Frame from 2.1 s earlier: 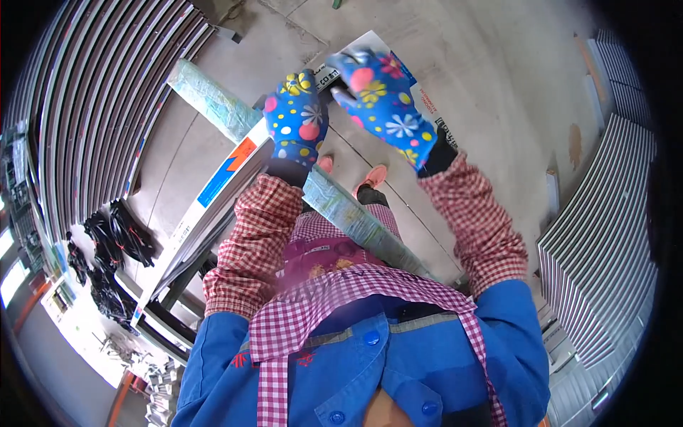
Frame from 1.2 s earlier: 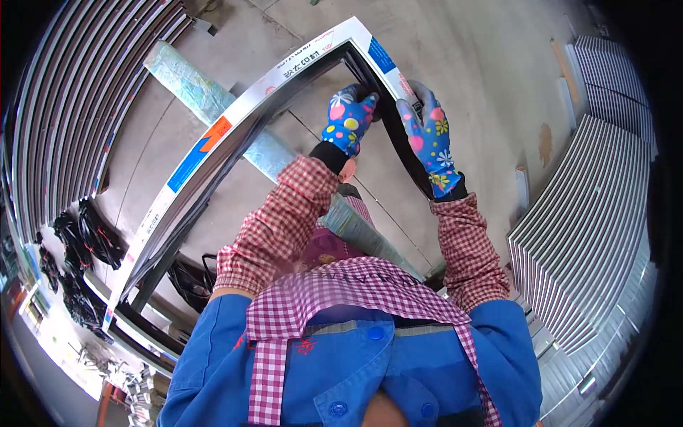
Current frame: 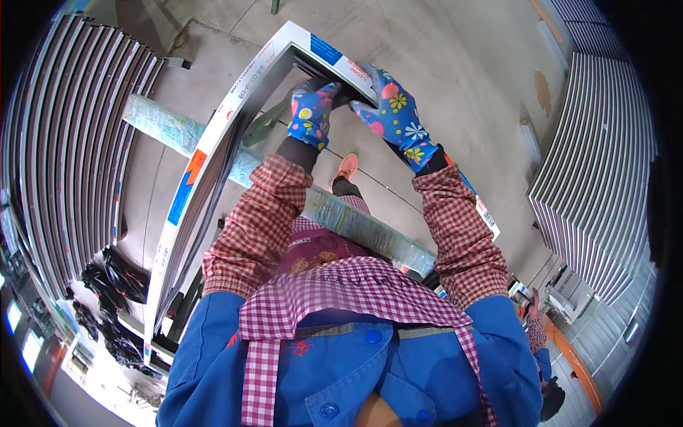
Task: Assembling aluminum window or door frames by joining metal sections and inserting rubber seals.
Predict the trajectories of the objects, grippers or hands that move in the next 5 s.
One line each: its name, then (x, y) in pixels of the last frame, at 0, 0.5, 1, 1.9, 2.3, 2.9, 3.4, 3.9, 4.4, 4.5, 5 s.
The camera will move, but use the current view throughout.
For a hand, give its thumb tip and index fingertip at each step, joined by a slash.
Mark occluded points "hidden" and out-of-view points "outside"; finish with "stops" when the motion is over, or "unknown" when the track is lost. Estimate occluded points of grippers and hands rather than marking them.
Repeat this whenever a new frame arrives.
black rubber seal strip: (344, 94) (328, 82) (303, 88) (309, 73) (306, 76) (393, 146) (403, 151) (405, 150) (409, 149) (411, 150) (405, 143)
left hand: (337, 83)/(338, 77) (323, 67)/(335, 47) (312, 80)/(316, 60) (313, 70)/(317, 47) (311, 70)/(317, 51) (343, 92)/(353, 73) (398, 149)/(401, 147) (402, 143)/(405, 144) (405, 143)/(408, 141) (404, 145)/(408, 143) (408, 156)/(411, 155)
right hand: (353, 103)/(364, 66) (342, 85)/(345, 69) (331, 93)/(334, 85) (326, 68)/(325, 60) (320, 69)/(326, 62) (346, 128)/(362, 108) (432, 176)/(426, 167) (435, 174)/(428, 162) (436, 175)/(430, 164) (436, 176)/(429, 164) (424, 157)/(442, 145)

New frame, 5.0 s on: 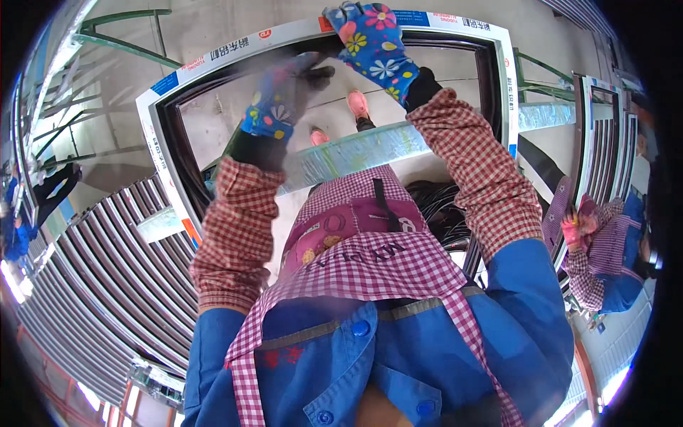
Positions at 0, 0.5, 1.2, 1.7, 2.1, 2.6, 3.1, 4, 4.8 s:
black rubber seal strip: (320, 47) (319, 44) (421, 38) (287, 53) (265, 60) (244, 66) (249, 258) (255, 275) (255, 291)
left hand: (310, 58)/(317, 53) (317, 44)/(310, 25) (412, 32)/(409, 14) (272, 59)/(250, 32) (254, 63)/(232, 40) (231, 66)/(217, 46) (308, 206)/(289, 188) (265, 297)/(261, 286) (265, 297)/(261, 290)
right hand: (334, 40)/(333, 13) (331, 40)/(329, 15) (424, 37)/(435, 12) (327, 42)/(322, 23) (267, 56)/(259, 37) (247, 64)/(235, 43) (228, 74)/(215, 50) (239, 259)/(246, 254) (251, 295)/(247, 289)

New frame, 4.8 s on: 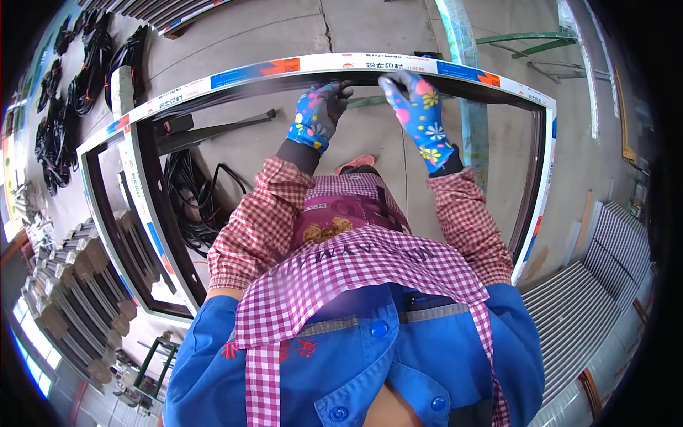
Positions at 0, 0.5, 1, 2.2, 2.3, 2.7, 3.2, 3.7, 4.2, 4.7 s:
black rubber seal strip: (365, 79) (343, 75) (360, 78) (454, 85) (454, 86) (463, 86) (472, 89) (272, 87) (228, 96) (224, 95)
left hand: (334, 81)/(341, 78) (335, 77)/(334, 47) (355, 83)/(348, 50) (443, 86)/(437, 58) (443, 89)/(442, 58) (453, 79)/(455, 65) (463, 77)/(463, 71) (225, 90)/(218, 64) (218, 99)/(210, 74) (219, 96)/(209, 75)
right hand: (385, 81)/(385, 75) (355, 71)/(353, 58) (404, 74)/(409, 69) (482, 90)/(477, 81) (482, 90)/(476, 82) (473, 89)/(480, 78) (475, 92)/(478, 65) (339, 86)/(336, 53) (232, 96)/(226, 73) (240, 83)/(239, 74)

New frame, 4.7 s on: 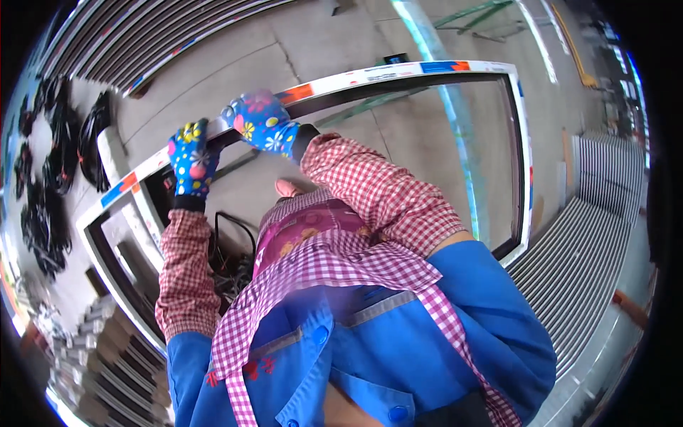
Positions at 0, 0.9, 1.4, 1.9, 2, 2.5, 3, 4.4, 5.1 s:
black rubber seal strip: (223, 139) (390, 88) (393, 83) (333, 98) (285, 106) (210, 136) (224, 284) (363, 301) (379, 304)
left hand: (221, 140)/(207, 122) (382, 85)/(379, 68) (387, 75)/(384, 67) (287, 99)/(289, 92) (236, 117)/(233, 107) (185, 143)/(181, 133) (255, 187)/(221, 190) (396, 300)/(396, 300) (397, 293)/(398, 295)
right hand: (243, 122)/(240, 114) (404, 87)/(409, 60) (397, 81)/(399, 61) (356, 94)/(349, 67) (324, 105)/(312, 74) (210, 134)/(199, 123) (209, 129)/(191, 116) (344, 325)/(349, 318) (382, 323)/(384, 332)

